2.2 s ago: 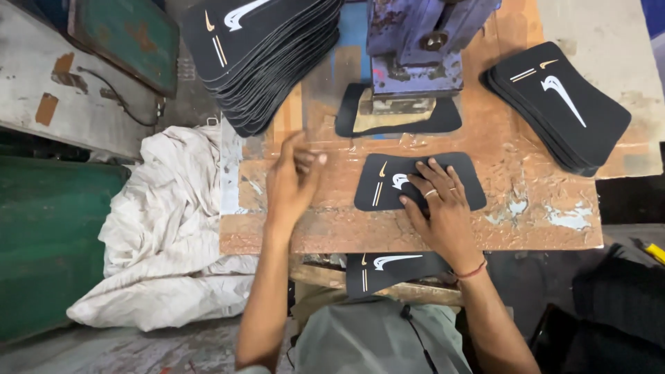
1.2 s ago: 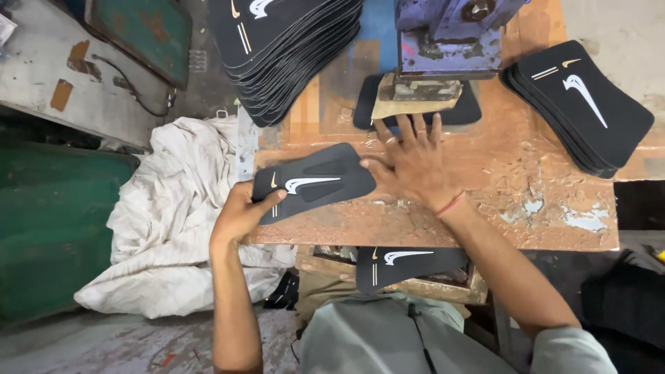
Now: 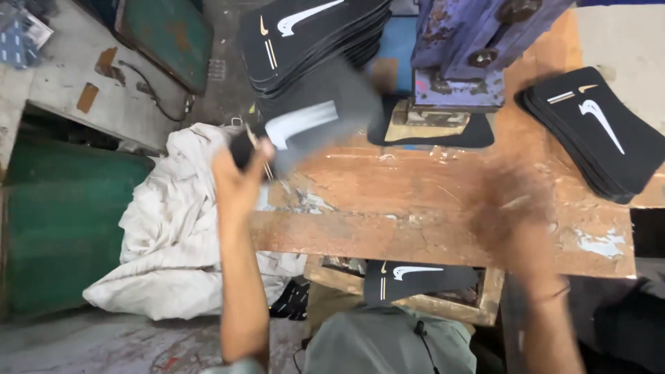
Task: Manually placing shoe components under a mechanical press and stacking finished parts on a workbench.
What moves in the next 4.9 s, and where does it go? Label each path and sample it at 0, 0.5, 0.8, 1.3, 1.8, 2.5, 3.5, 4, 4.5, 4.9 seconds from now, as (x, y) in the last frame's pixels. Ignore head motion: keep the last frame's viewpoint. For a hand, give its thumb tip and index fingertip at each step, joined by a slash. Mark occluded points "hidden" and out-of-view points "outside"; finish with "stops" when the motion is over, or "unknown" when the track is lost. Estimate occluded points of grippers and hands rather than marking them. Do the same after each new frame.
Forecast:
black shoe upper with white logo: (306, 119) (311, 9) (311, 9) (311, 9) (311, 9) (311, 9) (311, 9) hidden hidden hidden
black shoe upper with white logo: (431, 125) (431, 125) (431, 125) (431, 125) (439, 120) (323, 200) (323, 184) (299, 9) stops
black shoe upper with white logo: (600, 127) (471, 202) (443, 192) (443, 194) (443, 192) (423, 126) (430, 122) stops
black shoe upper with white logo: hidden (597, 129) (597, 129) (597, 129) (597, 129) (597, 129) (597, 129) (597, 129) (580, 121) (457, 203)
left hand: (272, 146)/(267, 145) (273, 108)/(266, 97) (347, 182)/(345, 162) (345, 181)/(337, 156) (379, 123)/(368, 128) (292, 199)/(285, 204) (290, 184)/(289, 180) (289, 81)/(258, 33) outside/(589, 368) (372, 198)/(377, 181)
right hand: (479, 211)/(502, 178) (466, 226)/(483, 197) (428, 214)/(439, 189) (428, 216)/(439, 191) (414, 222)/(426, 192) (368, 179)/(381, 137) (408, 227)/(415, 195) (414, 226)/(419, 195) (564, 140)/(573, 122) (436, 228)/(453, 201)

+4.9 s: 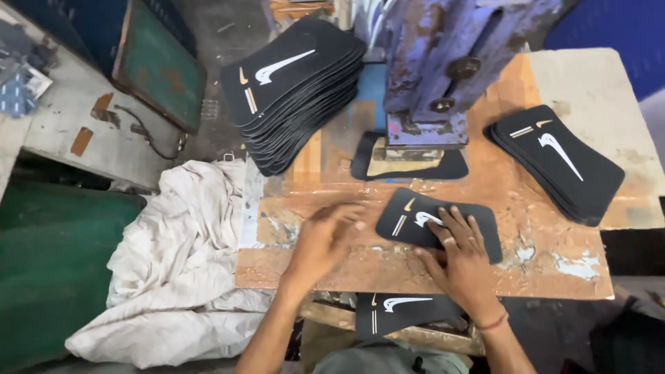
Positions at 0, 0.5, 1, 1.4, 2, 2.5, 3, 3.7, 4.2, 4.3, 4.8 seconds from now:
black shoe upper with white logo: (408, 160) (408, 160) (322, 213) (316, 228) (318, 227) (313, 188) (286, 73) stops
black shoe upper with white logo: (439, 225) (431, 212) (427, 206) (403, 157) (406, 159) (406, 159) (406, 159) (406, 159) (408, 157) (412, 154) (322, 235)
black shoe upper with white logo: (560, 157) (560, 157) (560, 157) (560, 157) (560, 157) (560, 157) (560, 157) (435, 221) (433, 220) (434, 218) (408, 156)
left hand: (358, 225)/(361, 208) (348, 163)/(334, 145) (275, 235)/(272, 237) (289, 235)/(290, 232) (287, 235)/(286, 238) (277, 194)/(271, 184) (252, 141)/(239, 123) (332, 214)/(327, 197) (357, 160)/(347, 155) (363, 158)/(352, 164) (294, 241)/(288, 241)
right hand: (421, 250)/(434, 223) (411, 232)/(421, 213) (381, 269)/(394, 221) (351, 211)/(363, 171) (392, 261)/(395, 226) (394, 256)/(398, 223) (446, 238)/(457, 206) (418, 239)/(431, 215) (417, 238)/(429, 213) (412, 241)/(424, 212) (366, 209)/(376, 166)

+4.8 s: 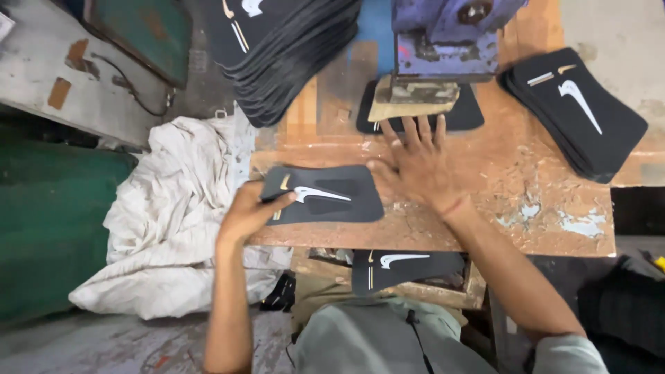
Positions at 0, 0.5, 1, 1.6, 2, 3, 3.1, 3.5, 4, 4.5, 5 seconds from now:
black shoe upper with white logo: (322, 194) (325, 186) (321, 189) outside outside outside outside outside outside hidden hidden
black shoe upper with white logo: (420, 108) (416, 106) (416, 106) (416, 106) (416, 106) (413, 109) (418, 108) (309, 175) (315, 184) (319, 180) (268, 29)
black shoe upper with white logo: (580, 107) (580, 107) (580, 107) (580, 107) (552, 108) (434, 178) (435, 178) (431, 143) (413, 113) stops
left hand: (292, 200)/(286, 200) (293, 184)/(281, 197) (290, 193)/(285, 203) (223, 37)/outside (328, 166)/(321, 148) (360, 118)/(346, 110) (364, 110)/(350, 120) (265, 201)/(265, 194) (281, 195)/(282, 186) (281, 198)/(281, 189) (224, 60)/(216, 47)
right hand: (370, 167)/(384, 120) (380, 190)/(386, 149) (396, 216)/(402, 181) (416, 212)/(423, 179) (550, 124)/(564, 100) (412, 201)/(422, 174) (404, 208)/(416, 178) (379, 212)/(392, 162) (362, 167)/(375, 127) (392, 221)/(397, 186) (394, 221)/(400, 188)

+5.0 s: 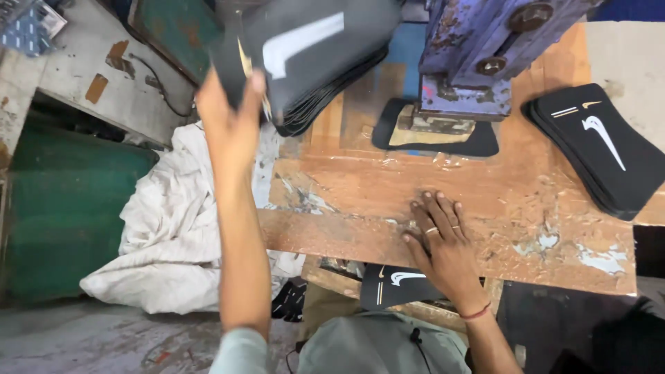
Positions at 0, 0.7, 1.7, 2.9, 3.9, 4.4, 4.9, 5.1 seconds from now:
black shoe upper with white logo: (303, 47) (314, 8) (314, 8) (314, 8) hidden hidden hidden hidden
black shoe upper with white logo: (435, 132) (435, 132) (440, 127) (330, 190) (315, 13) stops
black shoe upper with white logo: (603, 143) (558, 160) (452, 200) (433, 132) stops
black shoe upper with white logo: hidden (600, 143) (600, 143) (600, 143) (600, 143) (458, 205) (448, 199) (450, 199)
left hand: (261, 72)/(254, 60) (349, 183)/(346, 171) (384, 124)/(370, 134) (292, 200)/(292, 203) (250, 121)/(245, 102) (346, 185)/(345, 165) (350, 182)/(348, 159) (364, 161)/(347, 132)
right hand: (408, 237)/(416, 205) (554, 169)/(555, 149) (419, 224)/(433, 194) (402, 233)/(412, 194) (461, 226)/(467, 197) (433, 234)/(449, 204) (423, 222)/(434, 198) (423, 222)/(435, 197)

